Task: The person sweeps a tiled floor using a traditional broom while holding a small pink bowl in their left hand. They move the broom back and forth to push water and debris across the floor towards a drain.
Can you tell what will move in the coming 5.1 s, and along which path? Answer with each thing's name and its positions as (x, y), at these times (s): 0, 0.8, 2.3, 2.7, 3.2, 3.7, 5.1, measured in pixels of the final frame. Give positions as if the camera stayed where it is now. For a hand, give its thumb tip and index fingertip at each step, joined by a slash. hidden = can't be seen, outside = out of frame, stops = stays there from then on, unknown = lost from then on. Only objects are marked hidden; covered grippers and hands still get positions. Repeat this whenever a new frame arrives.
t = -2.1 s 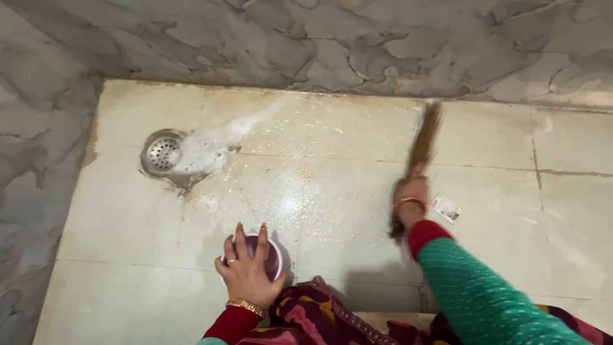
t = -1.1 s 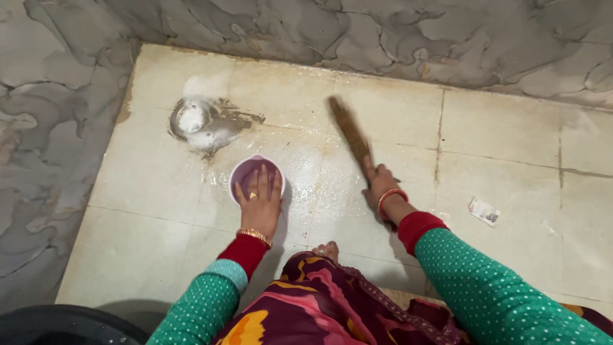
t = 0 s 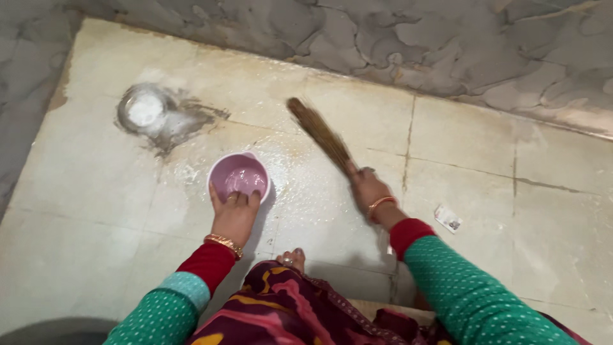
brown stick broom: (337, 153) (331, 161) (340, 157) (422, 166) (400, 162) (347, 152) (381, 159)
small pink plastic bowl: (239, 180) (238, 153) stops
left hand: (248, 209)/(255, 194) (243, 179)/(256, 158) (247, 216)/(258, 160) stops
right hand: (359, 186)/(356, 161) (349, 193)/(348, 167) (358, 193)/(357, 169) (394, 184)/(422, 171) (396, 191)/(405, 184) (345, 187)/(355, 161) (362, 187)/(380, 174)

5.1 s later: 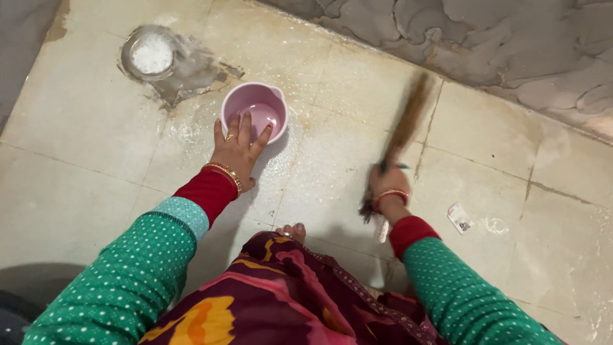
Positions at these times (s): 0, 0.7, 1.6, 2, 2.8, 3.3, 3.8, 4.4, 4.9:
brown stick broom: (397, 142) (407, 142) (326, 132) (452, 156) (431, 146) (370, 136) (339, 129) (413, 147) (393, 137)
right hand: (373, 168)/(394, 157) (378, 163)/(398, 155) (341, 175)/(347, 147) (418, 175)/(444, 165) (407, 176)/(434, 157) (371, 175)/(378, 153) (337, 168)/(348, 149) (383, 168)/(412, 152) (376, 168)/(393, 150)

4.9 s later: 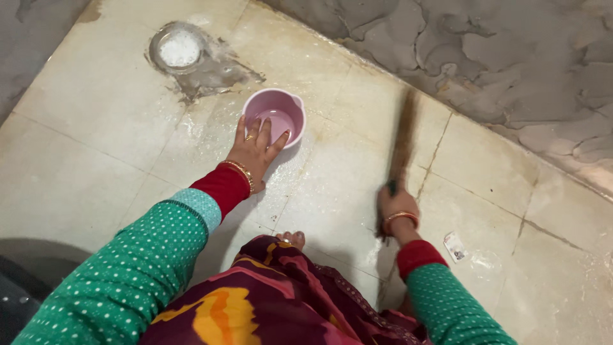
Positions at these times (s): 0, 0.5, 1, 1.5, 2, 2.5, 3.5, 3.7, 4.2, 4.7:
brown stick broom: (399, 160) (345, 148) (421, 173) (404, 164) (378, 147) (385, 152) (361, 141) (331, 125) (406, 160) (395, 155)
right hand: (379, 188)/(398, 173) (345, 187)/(360, 155) (385, 190)/(418, 180) (380, 192)/(403, 173) (348, 169)/(382, 152) (365, 180)/(390, 161) (347, 164)/(370, 145) (333, 160)/(349, 135) (383, 176)/(410, 168) (381, 180)/(405, 161)

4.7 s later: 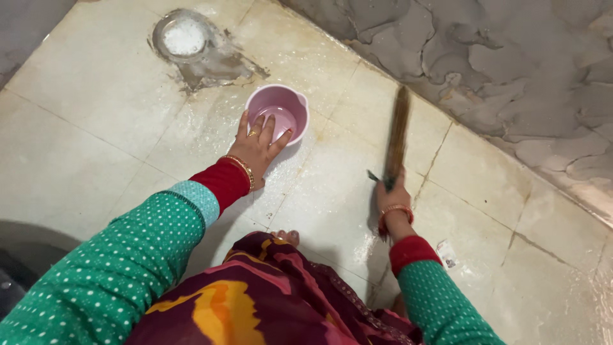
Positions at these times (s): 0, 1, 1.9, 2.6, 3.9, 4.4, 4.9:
brown stick broom: (395, 158) (418, 183) (407, 166) (392, 151) (342, 164) (412, 167) (362, 158)
right hand: (379, 182)/(404, 165) (391, 192)/(424, 190) (383, 189)/(414, 174) (380, 178)/(406, 157) (339, 196)/(362, 170) (391, 192)/(421, 178) (358, 194)/(380, 167)

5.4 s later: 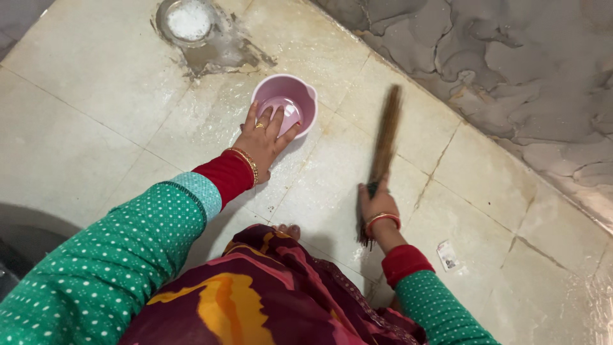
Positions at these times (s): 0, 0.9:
brown stick broom: (380, 163) (393, 165)
right hand: (361, 187)/(392, 170) (376, 190)/(406, 172)

